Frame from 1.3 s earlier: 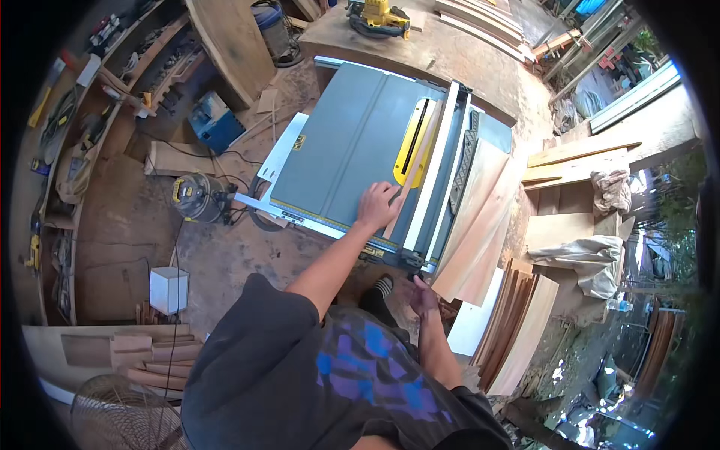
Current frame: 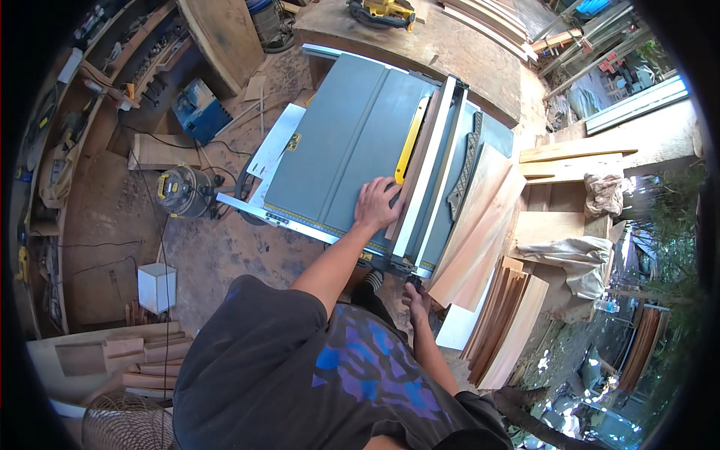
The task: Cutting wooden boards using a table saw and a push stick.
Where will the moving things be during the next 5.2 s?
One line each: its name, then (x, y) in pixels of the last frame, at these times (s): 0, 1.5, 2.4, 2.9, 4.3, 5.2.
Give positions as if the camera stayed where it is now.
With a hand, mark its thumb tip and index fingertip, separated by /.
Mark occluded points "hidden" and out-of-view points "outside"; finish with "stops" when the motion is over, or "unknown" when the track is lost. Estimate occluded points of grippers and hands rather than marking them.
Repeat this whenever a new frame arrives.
thin wooden strip: (414, 162) (413, 164) (408, 186) (406, 188) (403, 181) (407, 182)
table saw rip fence: (434, 172) (416, 165) (433, 171) stops
left hand: (400, 200)/(399, 186) (398, 200)/(404, 180) (386, 234)/(397, 213) (386, 232)/(396, 211) (387, 225)/(398, 201) (379, 262)/(372, 253)
right hand: (407, 283)/(409, 282) (431, 279)/(424, 278) (384, 260)/(373, 266) (379, 260)/(386, 263) (370, 278)/(371, 287) (436, 278)/(428, 273)

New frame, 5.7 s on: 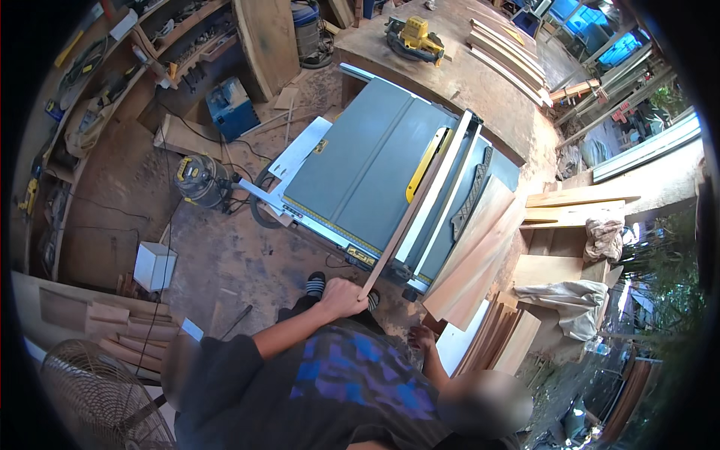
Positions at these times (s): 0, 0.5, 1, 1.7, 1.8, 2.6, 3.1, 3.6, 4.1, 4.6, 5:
thin wooden strip: (407, 214) (387, 245) (376, 251) (385, 244) (385, 243) (379, 248) (413, 196) (423, 184) (431, 157) stops
left hand: (363, 298)/(354, 297) (348, 321)/(341, 321) (330, 331)/(323, 329) (338, 329)/(341, 297) (341, 328)/(345, 296) (341, 327)/(343, 295) (377, 275)/(387, 243) (389, 247)/(402, 215) (406, 211)/(410, 191) stops
right hand: (413, 323)/(405, 326) (417, 323)/(412, 324) (431, 313)/(422, 311) (429, 310)/(421, 304) (411, 313)/(403, 310) (391, 244)/(395, 246) (376, 304)/(383, 309) (377, 288)/(378, 283) (403, 300)/(397, 294) (403, 296)/(400, 294) (379, 308)/(377, 305)

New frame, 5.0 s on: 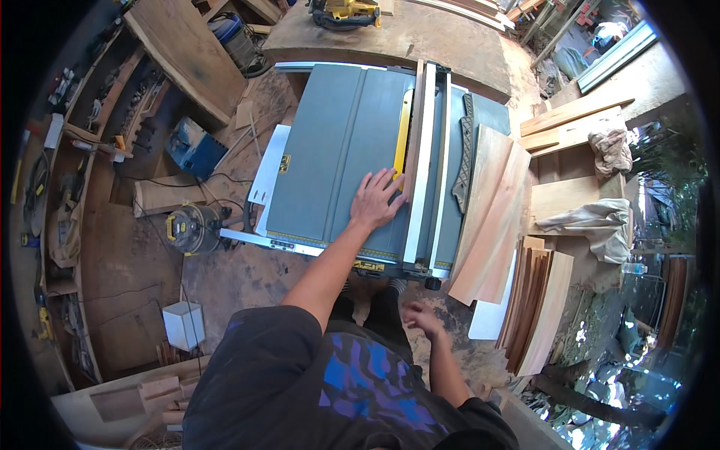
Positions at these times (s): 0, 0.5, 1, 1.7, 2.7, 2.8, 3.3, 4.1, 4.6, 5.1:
thin wooden strip: (413, 126) (415, 127) (416, 121) (414, 113) (428, 81) (428, 81) (409, 73) (419, 21) (508, 52) outside
left hand: (405, 196)/(403, 175) (406, 193)/(404, 184) (407, 188)/(402, 181) (408, 177)/(395, 169) (389, 127)/(382, 126) (396, 98)/(390, 100) (416, 66)/(401, 68) (432, 2)/(421, 11) (509, 69)/(525, 71) (502, 40)/(499, 21)
right hand: (410, 304)/(408, 300) (414, 271)/(423, 259) (415, 282)/(426, 268) (435, 289)/(433, 282) (444, 302)/(439, 303) (447, 316)/(442, 318) (468, 325)/(463, 329) (455, 334)/(449, 338) (459, 328)/(451, 331) (436, 353)/(428, 355)

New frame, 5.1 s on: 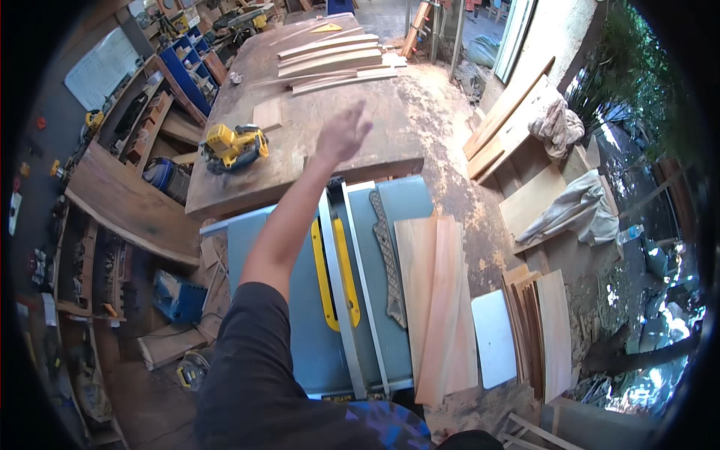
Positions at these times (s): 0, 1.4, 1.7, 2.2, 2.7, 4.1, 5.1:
black push stick: (388, 259) (393, 257) (398, 251) (450, 309) (417, 420) (332, 336) (436, 321)
long pale wooden board: (440, 312) (283, 350) (248, 370) (289, 351) (281, 362) stops
left hand: (376, 122)/(365, 98) (295, 410)/(286, 391) (252, 405)/(248, 392) (294, 377)/(280, 364) (352, 444)/(341, 418) (277, 420)/(276, 411) outside
right hand: (450, 425)/(444, 428) (396, 333)/(399, 322) (400, 314)/(405, 312) (489, 356)/(492, 344) outside/(488, 444) (367, 417)/(362, 394) (341, 398)/(338, 385)

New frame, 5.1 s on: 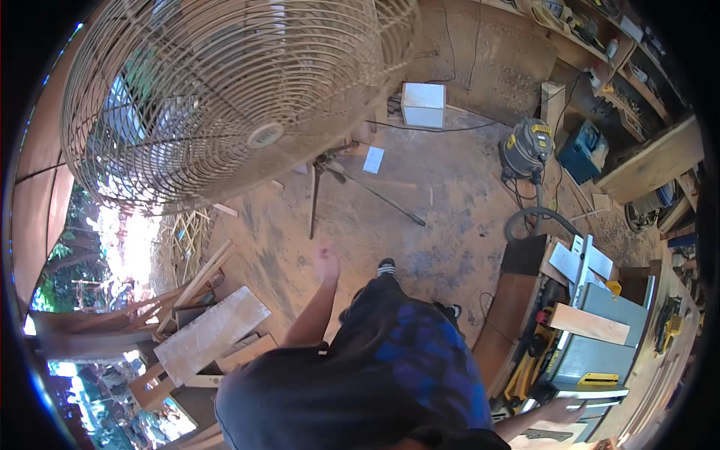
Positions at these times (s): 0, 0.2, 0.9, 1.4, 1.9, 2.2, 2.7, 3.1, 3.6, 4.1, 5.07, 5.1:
long pale wooden board: (589, 324) (589, 324) (589, 324) (589, 324) (589, 324) (592, 323) (562, 364) (539, 371) (527, 373) (533, 375) (542, 362) (542, 361)
large metal pedestal fan: (231, 101) (231, 101) (221, 102) (283, 77) (365, 50) (365, 50) hidden hidden hidden hidden hidden hidden
left hand: (326, 243)/(321, 240) (212, 234)/(215, 230) (168, 224)/(172, 200) (269, 233)/(276, 224) (469, 272)/(470, 270) (524, 284)/(519, 286) (549, 304)/(544, 315) (546, 302)/(545, 315) (553, 304)/(551, 316) (551, 302)/(547, 315) stops
right hand: (579, 397)/(587, 400) (570, 324)/(581, 321) (503, 252)/(510, 244) (495, 305)/(500, 299) (530, 369)/(534, 365) (559, 322)/(555, 318) (505, 379)/(506, 375) (482, 379)/(484, 373) (467, 386)/(469, 375) (470, 398)/(474, 374) (472, 352)/(490, 372) (473, 352)/(491, 372)

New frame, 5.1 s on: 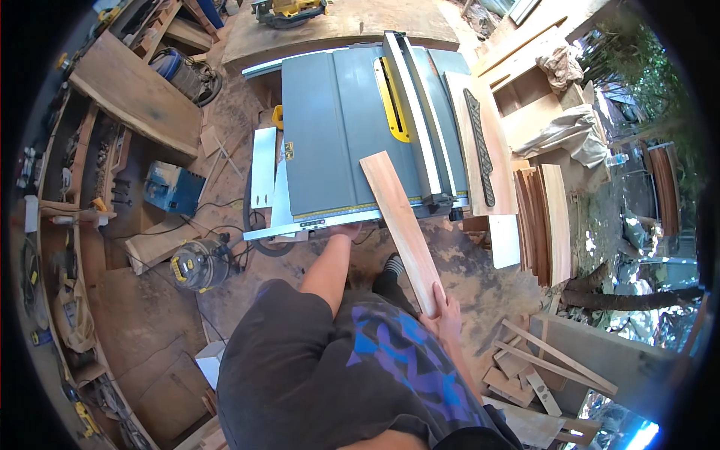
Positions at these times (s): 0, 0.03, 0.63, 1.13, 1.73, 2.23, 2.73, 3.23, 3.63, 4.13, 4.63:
black push stick: (480, 147) (480, 147) (480, 147) (480, 147) (480, 147) (477, 147) (545, 227) (529, 240) (573, 287) (538, 284) (496, 256)
long pale wooden board: (403, 233) (402, 234) (409, 226) (409, 213) (408, 214) (407, 211) (404, 213) (400, 216) (396, 220) (394, 222) (404, 215)
stack of pale wooden boards: (488, 144) (488, 144) (488, 144) (488, 144) (488, 144) (485, 149) (482, 151) (492, 168) (561, 222) (559, 235) (562, 230)
left hand: (332, 210)/(347, 208) (332, 210)/(347, 209) (390, 228)/(382, 204) (401, 208)/(389, 175) (402, 205)/(390, 170) (400, 203)/(388, 167) unknown
right hand: (422, 320)/(435, 287) (421, 319)/(435, 286) (415, 311)/(434, 278) (413, 290)/(435, 265) (431, 277)/(426, 274) (478, 194)/(497, 185) (503, 216)/(504, 223) (514, 230)/(511, 229) (559, 270)/(556, 267) (528, 266)/(523, 263) (465, 287)/(468, 286)

